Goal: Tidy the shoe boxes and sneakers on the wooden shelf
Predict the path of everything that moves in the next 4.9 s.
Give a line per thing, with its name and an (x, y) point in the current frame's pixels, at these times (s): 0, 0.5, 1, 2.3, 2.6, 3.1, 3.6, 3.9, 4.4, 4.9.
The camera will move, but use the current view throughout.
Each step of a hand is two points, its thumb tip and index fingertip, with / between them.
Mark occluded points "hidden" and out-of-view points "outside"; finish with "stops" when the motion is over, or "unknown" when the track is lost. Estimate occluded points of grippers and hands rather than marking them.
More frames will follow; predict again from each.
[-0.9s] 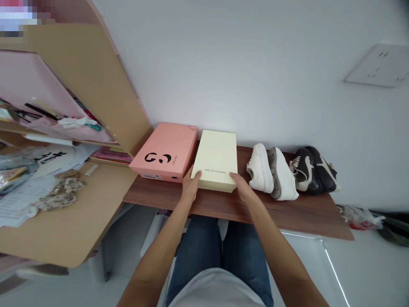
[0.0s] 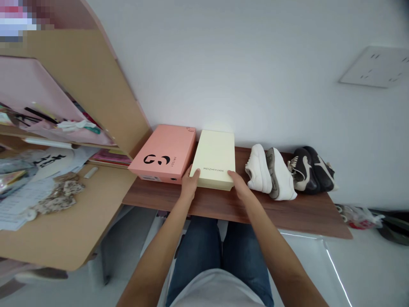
white sneaker: (258, 168) (258, 168) (258, 168) (253, 162) stops
white sneaker: (281, 175) (281, 175) (281, 175) (276, 168) (273, 166) (269, 165) stops
black sneaker with white stripe: (304, 171) (304, 171) (304, 171) (304, 171) (304, 171) (304, 171) (304, 171) (304, 171) (304, 168) (294, 163)
left hand: (199, 169)/(195, 165) (196, 190)/(184, 184) (246, 206)/(241, 194) (261, 185)/(261, 175) stops
right hand: (228, 172)/(224, 172) (248, 180)/(247, 171) (300, 207)/(297, 201) (275, 187)/(277, 175) (271, 184)/(272, 175) (267, 184)/(268, 175) (265, 182)/(267, 176) (279, 175)/(279, 170) (321, 182)/(327, 180) (315, 183)/(319, 175)

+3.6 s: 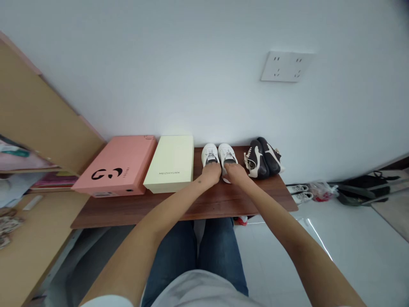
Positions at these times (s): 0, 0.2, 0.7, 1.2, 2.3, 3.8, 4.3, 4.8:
black sneaker with white stripe: (256, 159) (256, 159) (257, 157) (248, 155) (250, 155) (241, 159) stops
black sneaker with white stripe: (270, 157) (270, 157) (271, 155) (269, 152) (264, 154) (257, 159) stops
right hand: (224, 177)/(226, 171) (232, 168)/(233, 164) (271, 167)/(277, 164) (267, 169)/(270, 162) (263, 174)/(264, 167) (180, 219)/(180, 205) (188, 174)/(187, 172) (191, 171)/(191, 171)

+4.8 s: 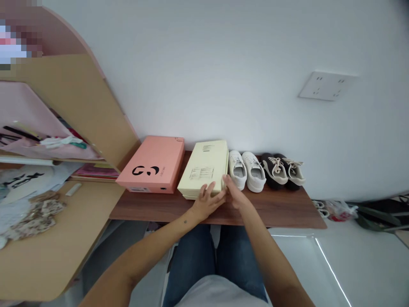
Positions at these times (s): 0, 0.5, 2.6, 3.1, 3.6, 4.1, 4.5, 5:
black sneaker with white stripe: (274, 171) (274, 171) (290, 171) (283, 178) stops
black sneaker with white stripe: (292, 171) (292, 171) (303, 164) (295, 170) stops
left hand: (218, 201)/(228, 198) (212, 192)/(205, 176) (289, 176)/(288, 175) (275, 213)/(271, 202) unknown
right hand: (225, 177)/(221, 175) (225, 181)/(222, 178) (315, 176)/(306, 175) (312, 183)/(318, 186) (173, 215)/(175, 195) (162, 182)/(165, 179) (169, 230)/(167, 231) (193, 248)/(190, 251)

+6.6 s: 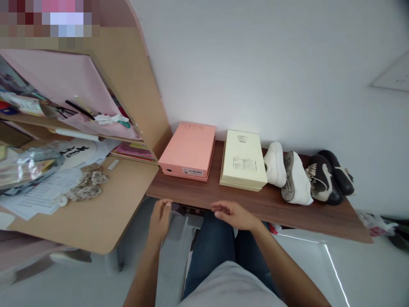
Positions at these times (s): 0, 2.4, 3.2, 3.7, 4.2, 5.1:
pink shoe box: (189, 151) (183, 150) (189, 148) (193, 146) (201, 147) (184, 147)
left hand: (169, 205)/(171, 206) (157, 148)/(164, 152) (165, 149)/(172, 149) (182, 162)/(185, 161) (184, 163)/(187, 165) (158, 157)/(154, 148)
right hand: (215, 215)/(210, 209) (199, 161)/(205, 158) (184, 151)/(196, 136) (197, 154)/(208, 140) (213, 156)/(220, 145) unknown

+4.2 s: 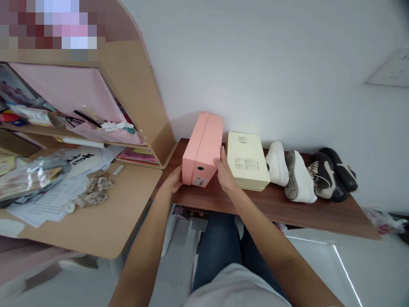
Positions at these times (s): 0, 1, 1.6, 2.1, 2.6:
pink shoe box: (203, 149) (187, 150) (188, 154) stops
left hand: (187, 165)/(190, 167) (162, 161)/(158, 152) (164, 163)/(159, 153) (167, 162)/(164, 154) unknown

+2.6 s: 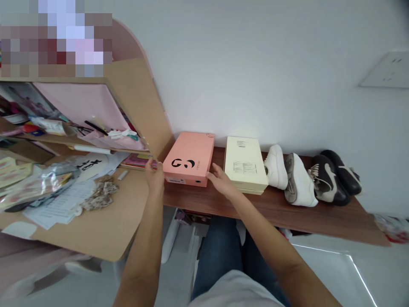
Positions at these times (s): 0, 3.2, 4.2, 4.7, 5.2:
right hand: (207, 173)/(210, 164) (266, 174)/(266, 164) (259, 177)/(254, 175) (258, 179)/(252, 176) (257, 175)/(250, 174)

